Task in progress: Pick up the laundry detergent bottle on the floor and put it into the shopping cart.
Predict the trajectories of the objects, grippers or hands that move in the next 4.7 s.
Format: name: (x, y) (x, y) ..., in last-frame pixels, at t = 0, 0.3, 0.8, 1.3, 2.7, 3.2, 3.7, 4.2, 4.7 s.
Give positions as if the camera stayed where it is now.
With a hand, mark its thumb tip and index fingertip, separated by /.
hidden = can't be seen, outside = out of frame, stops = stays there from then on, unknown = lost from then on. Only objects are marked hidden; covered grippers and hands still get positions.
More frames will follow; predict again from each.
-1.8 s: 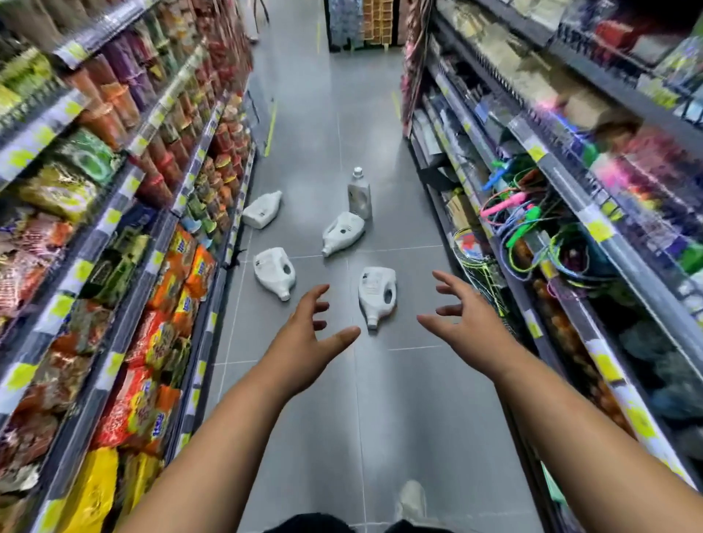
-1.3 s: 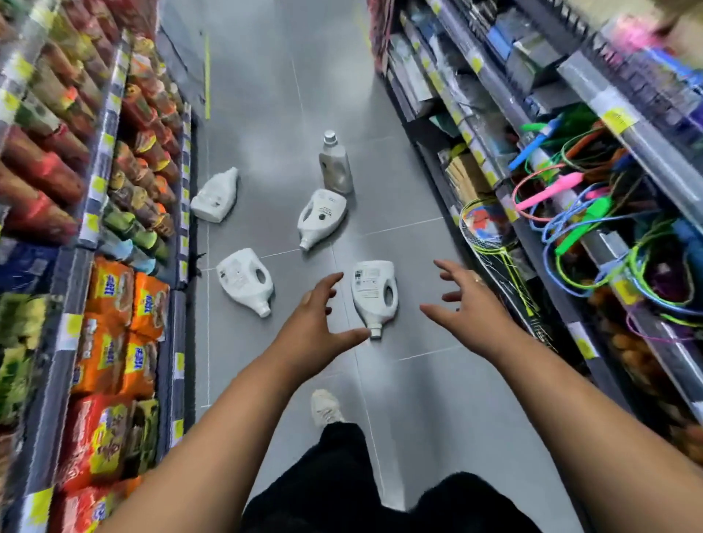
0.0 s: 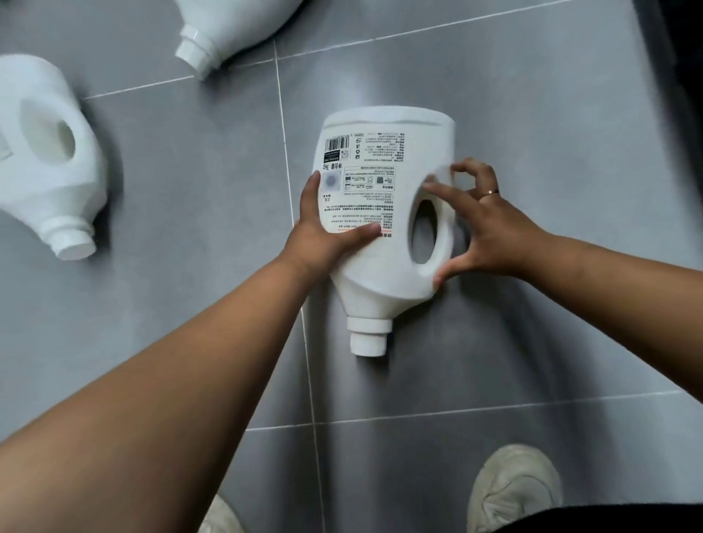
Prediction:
white laundry detergent bottle: (382, 214) (384, 215) (385, 217) (371, 195) (414, 111) (358, 373) hidden hidden hidden
left hand: (383, 232)/(319, 177) (379, 234)/(319, 180) (377, 237)/(318, 181) (347, 148)/(329, 127) (398, 123)/(358, 59) (248, 246)/(279, 231) unknown
right hand: (438, 282)/(426, 189) (443, 277)/(422, 201) (446, 284)/(436, 252) (416, 258)/(418, 207) (497, 27)/(489, 91) (495, 141)/(478, 92) unknown

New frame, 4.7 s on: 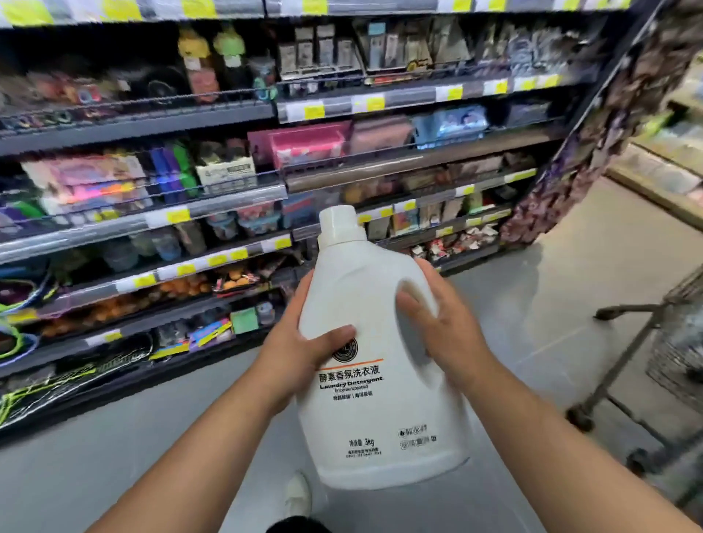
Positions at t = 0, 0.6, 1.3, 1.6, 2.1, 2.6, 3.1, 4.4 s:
white laundry detergent bottle: (373, 360) (596, 304) outside outside outside outside outside outside
left hand: (365, 332)/(342, 266) (605, 272)/(612, 235) outside outside outside outside outside outside
right hand: (404, 291)/(418, 253) (646, 266)/(692, 252) outside outside outside outside outside outside

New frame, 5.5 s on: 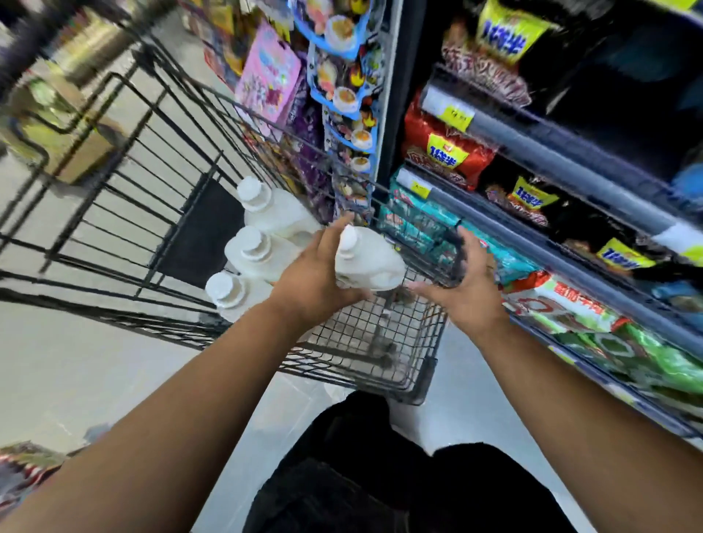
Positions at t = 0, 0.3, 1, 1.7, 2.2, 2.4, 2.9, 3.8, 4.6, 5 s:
left hand: (368, 296)/(349, 218) (534, 342)/(532, 236) outside unknown
right hand: (409, 282)/(456, 227) (574, 351)/(648, 281) unknown

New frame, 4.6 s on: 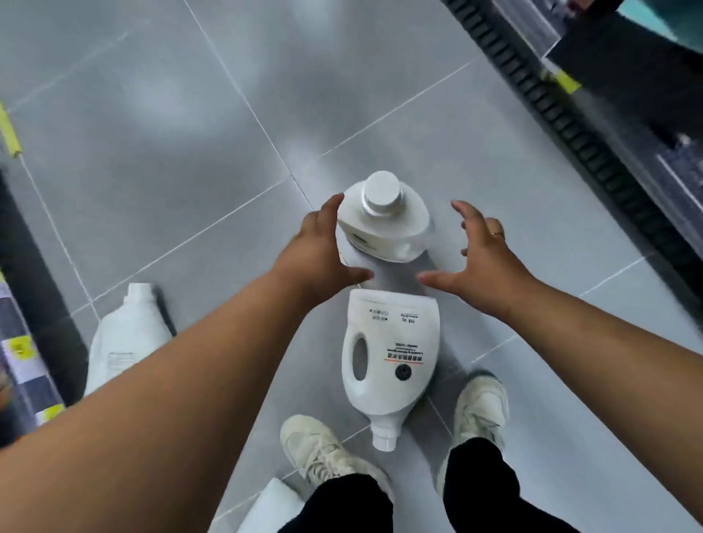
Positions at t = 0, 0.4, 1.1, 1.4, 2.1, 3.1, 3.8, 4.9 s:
white laundry detergent bottle: (384, 218) (388, 205) (402, 197) (414, 207) hidden hidden hidden hidden
left hand: (372, 273)/(342, 192) (373, 236)/(359, 179) (396, 201)/(371, 175) (406, 206)/(380, 182) unknown
right hand: (418, 276)/(452, 197) (388, 240)/(408, 180) (409, 172)/(433, 129) (425, 169)/(449, 129) unknown

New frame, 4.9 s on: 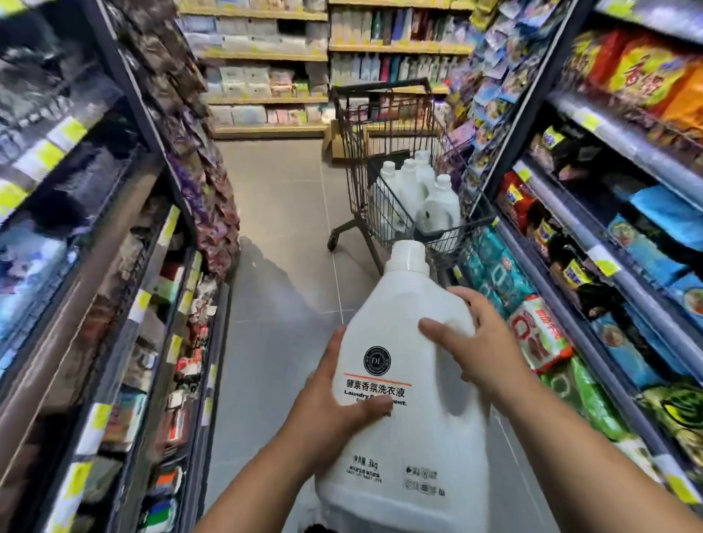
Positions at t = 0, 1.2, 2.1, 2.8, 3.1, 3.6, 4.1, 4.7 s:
white laundry detergent bottle: (406, 396) (453, 120) (438, 167) (428, 202) (426, 206) (425, 200) (432, 172) hidden
left hand: (396, 398)/(367, 323) (441, 145)/(439, 124) (422, 181)/(432, 177) (414, 209)/(425, 206) (413, 211)/(428, 208) (414, 203)/(425, 198) (435, 171)/(455, 165) (557, 245)/(606, 233)
right hand: (424, 318)/(443, 283) (458, 118)/(479, 98) (436, 165)/(456, 168) (418, 206)/(440, 206) (414, 213)/(437, 213) (416, 209)/(438, 209) (442, 183)/(473, 186) (570, 268)/(638, 281)

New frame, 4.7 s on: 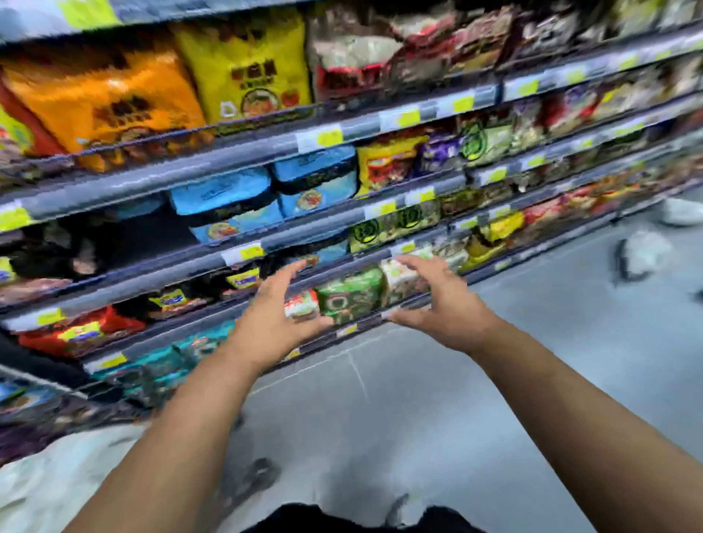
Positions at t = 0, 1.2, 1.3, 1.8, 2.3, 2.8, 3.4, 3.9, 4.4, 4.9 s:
left hand: (331, 320)/(305, 263) outside outside outside outside outside outside outside outside outside
right hand: (385, 314)/(395, 254) outside outside outside outside outside outside outside outside outside

